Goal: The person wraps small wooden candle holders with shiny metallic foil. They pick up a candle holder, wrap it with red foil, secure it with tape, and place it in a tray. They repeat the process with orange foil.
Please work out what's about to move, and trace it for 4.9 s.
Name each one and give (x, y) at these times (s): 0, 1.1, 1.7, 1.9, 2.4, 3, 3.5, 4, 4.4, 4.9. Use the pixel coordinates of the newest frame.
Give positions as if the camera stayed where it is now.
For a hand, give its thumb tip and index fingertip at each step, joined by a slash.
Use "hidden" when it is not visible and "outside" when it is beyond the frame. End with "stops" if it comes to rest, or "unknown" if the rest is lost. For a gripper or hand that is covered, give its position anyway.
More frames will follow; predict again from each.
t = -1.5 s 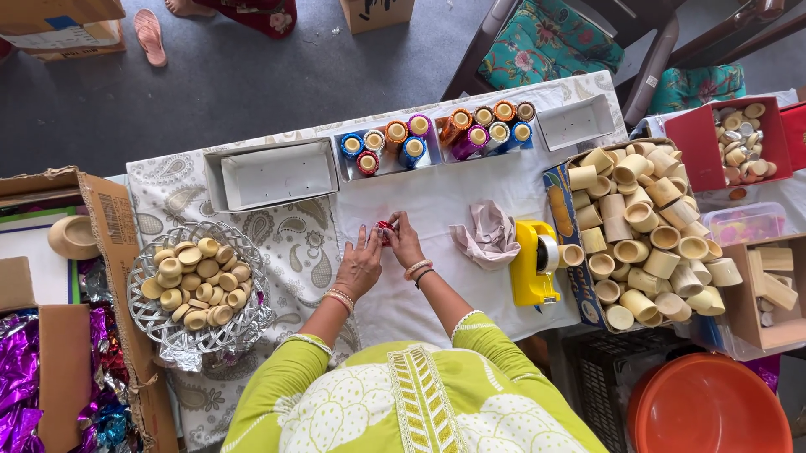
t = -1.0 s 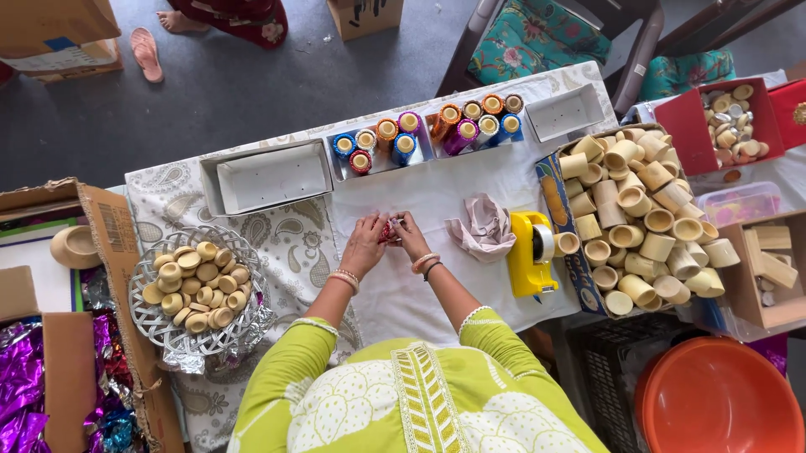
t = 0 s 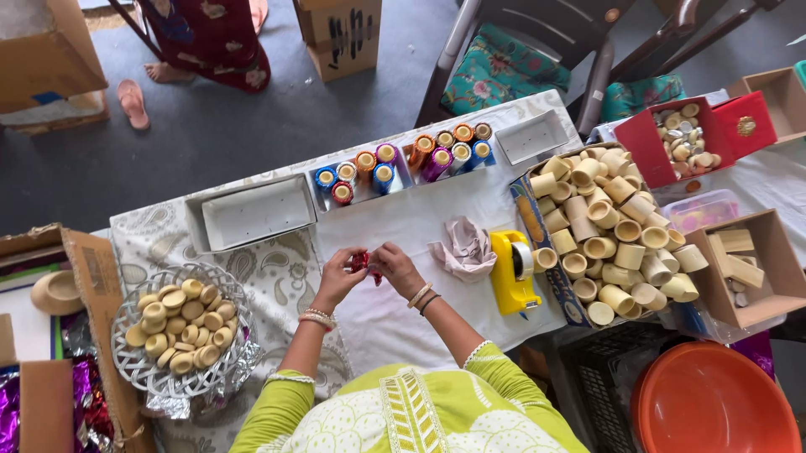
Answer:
red foil-wrapped candle holder: (363, 263) (381, 291) (377, 303) (376, 300) (369, 298) (371, 294) (371, 281) (381, 270) (375, 253) (376, 254)
left hand: (366, 269)/(364, 250) (367, 289)/(369, 267) (359, 292)/(364, 279) (359, 296)/(364, 279) (353, 293)/(358, 275) (354, 292)/(360, 274) (360, 287)/(352, 270) (376, 280)/(372, 260) (368, 260)/(368, 246) (370, 255)/(370, 250)
right hand: (372, 264)/(373, 259) (379, 276)/(375, 269) (371, 288)/(368, 283) (372, 278)/(367, 273) (378, 297)/(368, 292) (380, 295)/(373, 284) (403, 263)/(402, 248) (379, 281)/(377, 256) (378, 262)/(376, 242) (376, 257)/(376, 242)

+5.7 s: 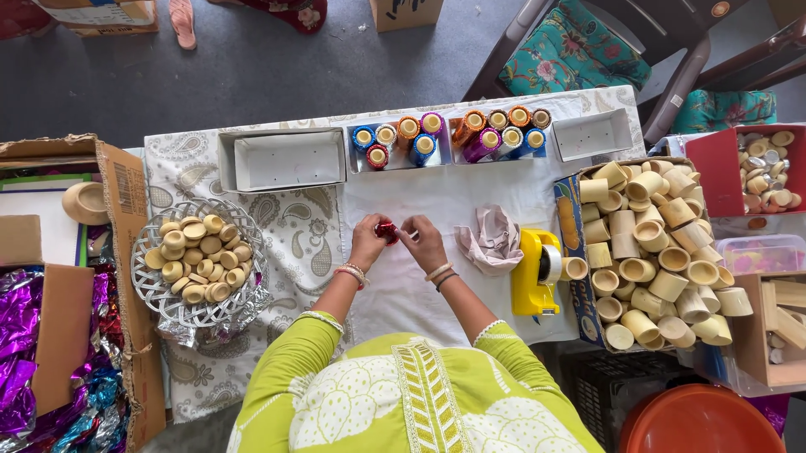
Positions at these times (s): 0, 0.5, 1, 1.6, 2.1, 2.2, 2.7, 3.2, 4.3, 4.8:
right hand: (397, 233)/(404, 227) (406, 246)/(394, 236) (400, 246)/(391, 237) (395, 241)/(393, 227) (402, 240)/(396, 223) (402, 241)/(397, 225) (391, 241)/(393, 233) (390, 239)/(391, 235) (409, 245)/(393, 232) (390, 251)/(387, 244)

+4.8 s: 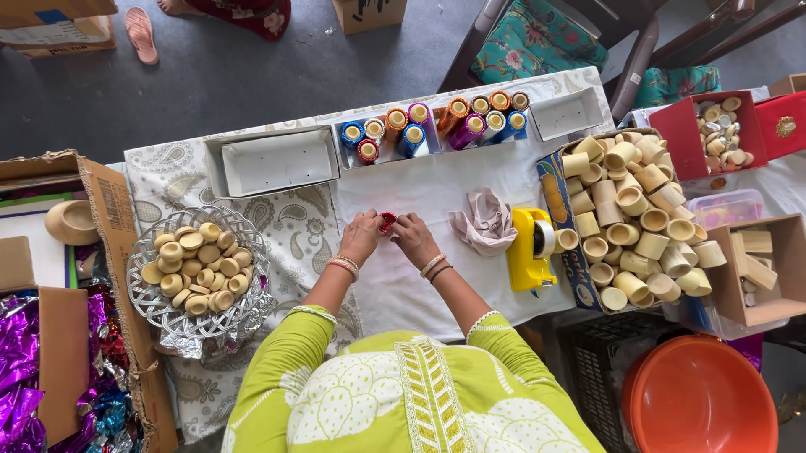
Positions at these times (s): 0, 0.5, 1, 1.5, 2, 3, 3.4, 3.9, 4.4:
small round wooden cap: hidden hidden hidden hidden hidden (298, 219) (351, 233) (411, 249) (396, 219)
pale pink cloth: (484, 221) (484, 221) (484, 221) (484, 221) (484, 221) (482, 220) (407, 210) (412, 245) (495, 221)
left hand: (380, 230)/(382, 226) (381, 229)/(383, 226) (380, 231)/(388, 221) (380, 237)/(384, 227) (365, 236)/(370, 223) (303, 216)/(295, 210) (404, 234)/(410, 213) (418, 263)/(416, 227) (396, 232)/(399, 198)
right hand: (393, 239)/(390, 232) (391, 232)/(388, 226) (391, 232)/(389, 225) (391, 230)/(388, 224) (391, 237)/(390, 232) (471, 229)/(476, 227) (409, 239)/(403, 221) (427, 255)/(419, 239) (487, 234)/(497, 219)

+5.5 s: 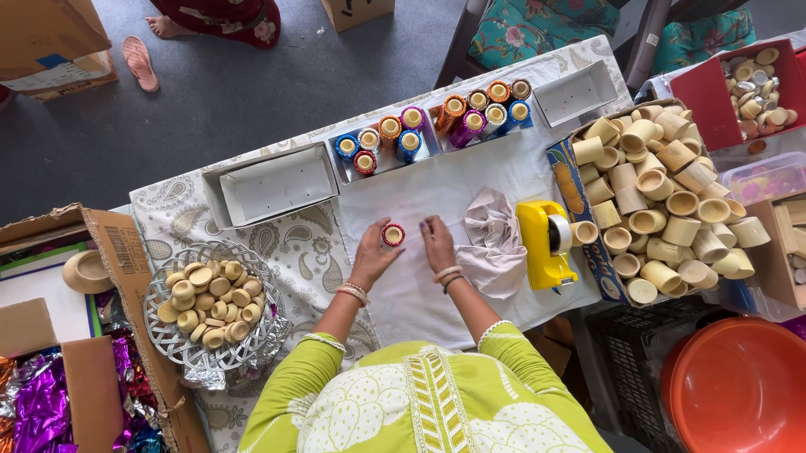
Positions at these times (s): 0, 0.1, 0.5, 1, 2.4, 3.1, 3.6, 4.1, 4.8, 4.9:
red foil-wrapped candle holder: (393, 235) (393, 235) (388, 225) (320, 178) (311, 164) stops
small round wooden cap: (393, 234) (393, 233) (388, 224) (320, 177) (310, 163) stops
red foil-wrapped candle holder: (364, 162) (364, 162) (364, 162) (364, 162) (364, 162) (365, 165) (373, 161) (386, 158) stops
left hand: (402, 249)/(389, 218) (403, 252)/(392, 216) (394, 235)/(384, 212) (334, 188)/(315, 165) (324, 173)/(304, 141) (377, 178)/(357, 156) (383, 169)/(365, 145) (395, 166)/(376, 138) (395, 167)/(383, 140) (402, 169)/(380, 134)
right hand: (420, 225)/(423, 225) (428, 235)/(432, 228) (430, 250)/(434, 232) stops

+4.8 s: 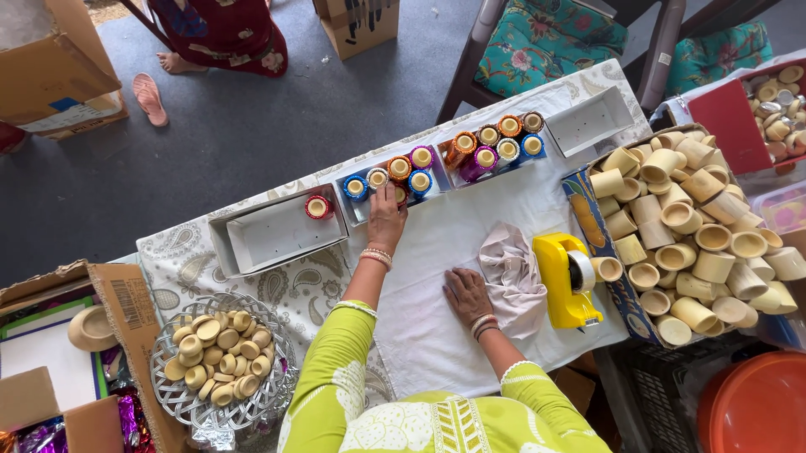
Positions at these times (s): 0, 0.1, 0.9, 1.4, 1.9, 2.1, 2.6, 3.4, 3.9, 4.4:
red foil-wrapped candle holder: (317, 208) (317, 208) (336, 206) (373, 209) (372, 207) (371, 206) (374, 204) (367, 211) stops
small round wooden cap: (316, 206) (316, 206) (336, 206) (373, 208) (372, 207) (371, 206) (373, 203) (368, 210) stops
left hand: (403, 208)/(390, 182) (411, 211)/(387, 178) (343, 218)/(331, 190) (365, 221)/(379, 194) (366, 220)/(380, 194) (365, 220)/(376, 193) (378, 216)/(371, 182) (405, 239)/(392, 199) (401, 391)/(400, 352) (390, 392)/(394, 381)
right hand: (446, 288)/(448, 272) (446, 289)/(448, 273) (446, 289)/(448, 273) (447, 289)/(448, 273) (446, 289)/(448, 272) (446, 289)/(447, 273) (445, 290)/(447, 274) (443, 292)/(445, 275) (445, 303)/(445, 293) (669, 272)/(681, 264)

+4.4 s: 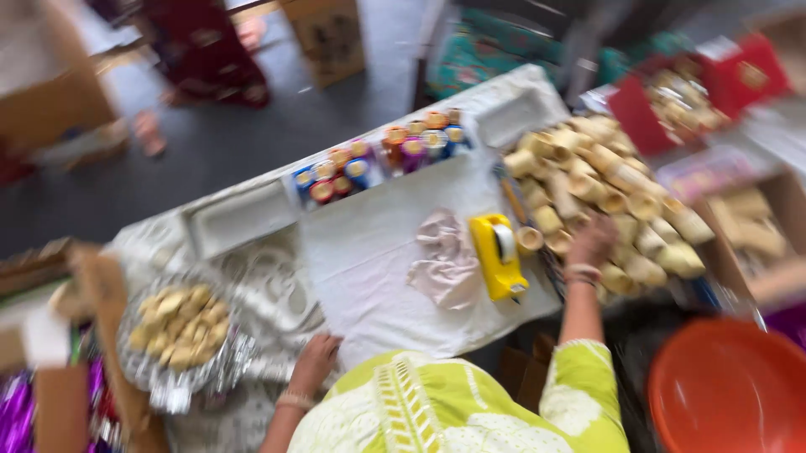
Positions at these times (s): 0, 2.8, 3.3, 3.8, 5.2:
pale pink cloth: (445, 259) (445, 259) (443, 255) (406, 263) (323, 317)
left hand: (337, 350)/(340, 341) outside outside outside (300, 309)/(284, 291)

